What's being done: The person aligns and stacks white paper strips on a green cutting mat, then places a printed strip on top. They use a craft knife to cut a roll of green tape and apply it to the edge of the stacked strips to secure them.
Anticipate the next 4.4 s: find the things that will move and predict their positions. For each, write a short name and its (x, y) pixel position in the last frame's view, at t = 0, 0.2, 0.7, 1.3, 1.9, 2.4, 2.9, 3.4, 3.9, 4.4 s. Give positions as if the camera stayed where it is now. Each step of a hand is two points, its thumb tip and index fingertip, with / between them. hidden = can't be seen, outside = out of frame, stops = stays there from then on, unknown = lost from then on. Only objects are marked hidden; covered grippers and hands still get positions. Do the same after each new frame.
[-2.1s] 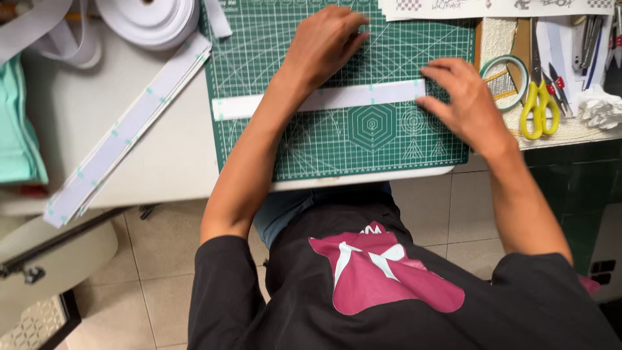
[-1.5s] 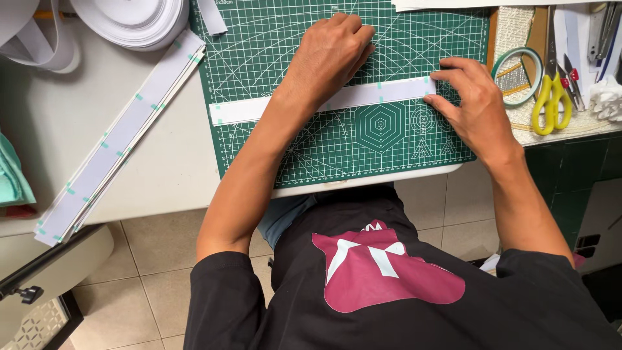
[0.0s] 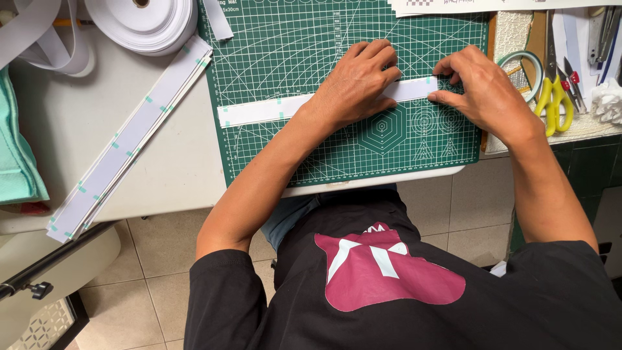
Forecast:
white ribbon strip with green tape tabs: (326, 101) (325, 97) (287, 163) stops
left hand: (400, 105)/(401, 73) (398, 101)/(401, 69) (390, 78)/(391, 59) (231, 164)/(228, 157) (248, 241)/(233, 233) (252, 251)/(231, 243) (250, 263)/(229, 252) (241, 273)/(216, 257) (169, 343)/(177, 322) outside
right hand: (429, 100)/(438, 72) (428, 92)/(437, 64) (429, 114)/(430, 96) (382, 177)/(380, 170) (307, 219)/(305, 204) (311, 230)/(309, 215) (302, 242)/(302, 236) (290, 253)/(288, 247) (279, 253)/(280, 246) (269, 263)/(269, 254)

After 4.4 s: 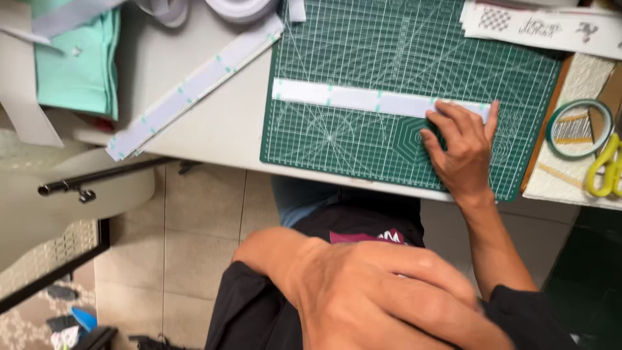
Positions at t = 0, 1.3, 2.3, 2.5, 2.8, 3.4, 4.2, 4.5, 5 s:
white ribbon strip with green tape tabs: (381, 102) (381, 102) (371, 97) (386, 85) (400, 66) (411, 50) (422, 9) outside outside
left hand: (436, 344)/(453, 340) (265, 75)/(257, 60) (280, 65)/(265, 41) (286, 44)/(268, 19) (302, 22)/outside outside outside outside outside
right hand: (421, 133)/(429, 117) (500, 95)/(503, 77) (497, 99)/(513, 75) (514, 78)/(535, 59) (548, 47)/(565, 35) (563, 28)/(587, 6) outside outside outside

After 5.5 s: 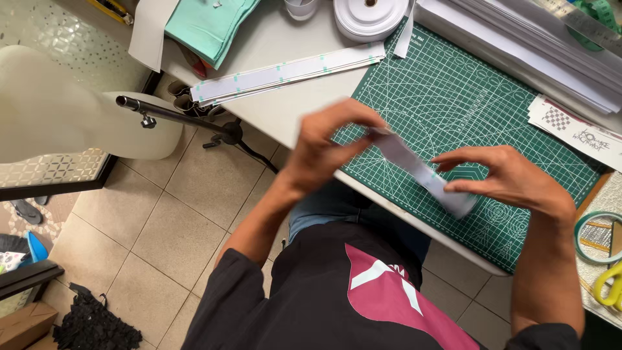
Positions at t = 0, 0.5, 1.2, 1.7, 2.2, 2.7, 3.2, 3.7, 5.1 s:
white ribbon strip with green tape tabs: (418, 169) (420, 141) (306, 68) (290, 78) stops
printed paper strip with checkered ends: outside outside outside outside outside outside outside outside (551, 157)
left hand: (381, 138)/(390, 124) (362, 112)/(362, 96) (209, 75)/(201, 71) (214, 93)/(193, 85) (474, 126)/(491, 99) (459, 130)/(482, 101) (488, 101)/(473, 94) (492, 92)/(484, 90) (472, 121)/(484, 117)
right hand: (442, 194)/(429, 160) (429, 158)/(420, 156) (394, 52)/(394, 35) (469, 103)/(483, 83) (467, 138)/(499, 115) (452, 137)/(482, 118) (466, 130)/(485, 116) (572, 151)/(597, 130) (466, 157)/(519, 108)

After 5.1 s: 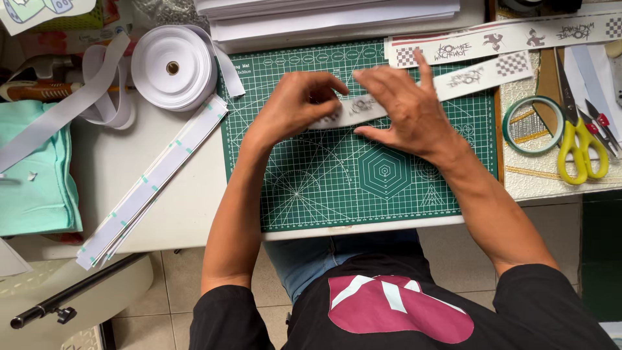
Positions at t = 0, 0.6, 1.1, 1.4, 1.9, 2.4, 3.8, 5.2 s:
printed paper strip with checkered ends: (418, 93) (377, 114) (343, 137) (367, 131) (346, 132) stops
left hand: (336, 105)/(344, 93) (306, 114)/(310, 102) (270, 135)/(272, 123) (314, 161)/(302, 139) (334, 182)/(313, 150) (333, 182)/(310, 150) (334, 160)/(310, 131) (299, 130)/(278, 115)
right hand: (358, 135)/(357, 74) (373, 130)/(366, 93) (413, 134)/(411, 108) (449, 143)/(453, 126) (431, 150)/(438, 136) (426, 151)/(431, 140) (438, 132)/(440, 123) (431, 122)/(437, 111)

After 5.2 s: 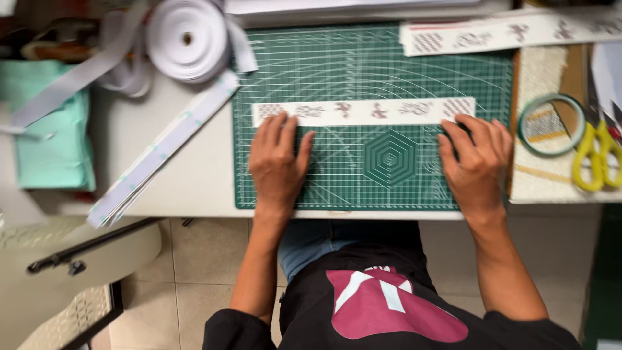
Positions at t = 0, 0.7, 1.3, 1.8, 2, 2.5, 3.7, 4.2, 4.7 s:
plain white ribbon strip: hidden hidden (343, 38) (340, 47) (340, 49) (339, 73) (353, 251) (350, 236) (338, 214)
left hand: (311, 133)/(292, 118) (306, 155)/(290, 142) (302, 42)/(312, 11) (309, 41)/(314, 34) (310, 43)/(311, 48) (303, 51)/(299, 51) (317, 261)/(316, 257) (280, 247)/(278, 245) (253, 220)/(255, 212)
right hand: (440, 137)/(447, 126) (424, 160)/(432, 147) (422, 168)/(432, 154) (416, 175)/(424, 161) (415, 176)/(423, 163) (420, 180)/(427, 167) (389, 267)/(388, 261) (415, 235)/(414, 235) (429, 217)/(428, 211)

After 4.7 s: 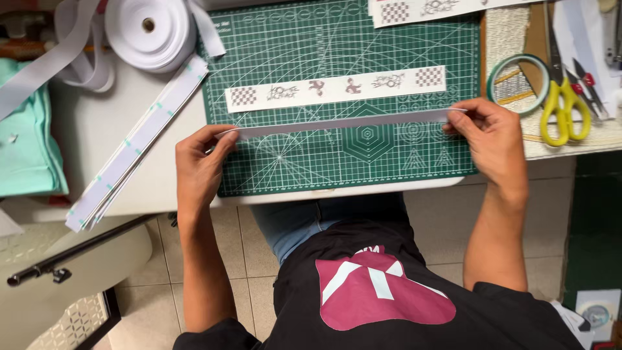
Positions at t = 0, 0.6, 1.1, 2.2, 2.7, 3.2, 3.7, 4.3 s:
plain white ribbon strip: (342, 122) (342, 83) (347, 82) (342, 82) (338, 79) (338, 77) (343, 75) (347, 70)
left hand: (236, 133)/(238, 127) (220, 91)/(222, 85) (222, 87)/(221, 79) (224, 87)/(221, 79) (222, 83)/(219, 76) (222, 79)/(220, 74) (220, 80)/(217, 72) (226, 74)/(222, 67)
right hand: (453, 112)/(450, 107) (461, 67)/(465, 65) (463, 72)/(462, 70) (458, 72)/(459, 67) (454, 65)/(460, 59) (454, 63)/(461, 58) (459, 67)/(466, 53) (459, 59)/(466, 51)

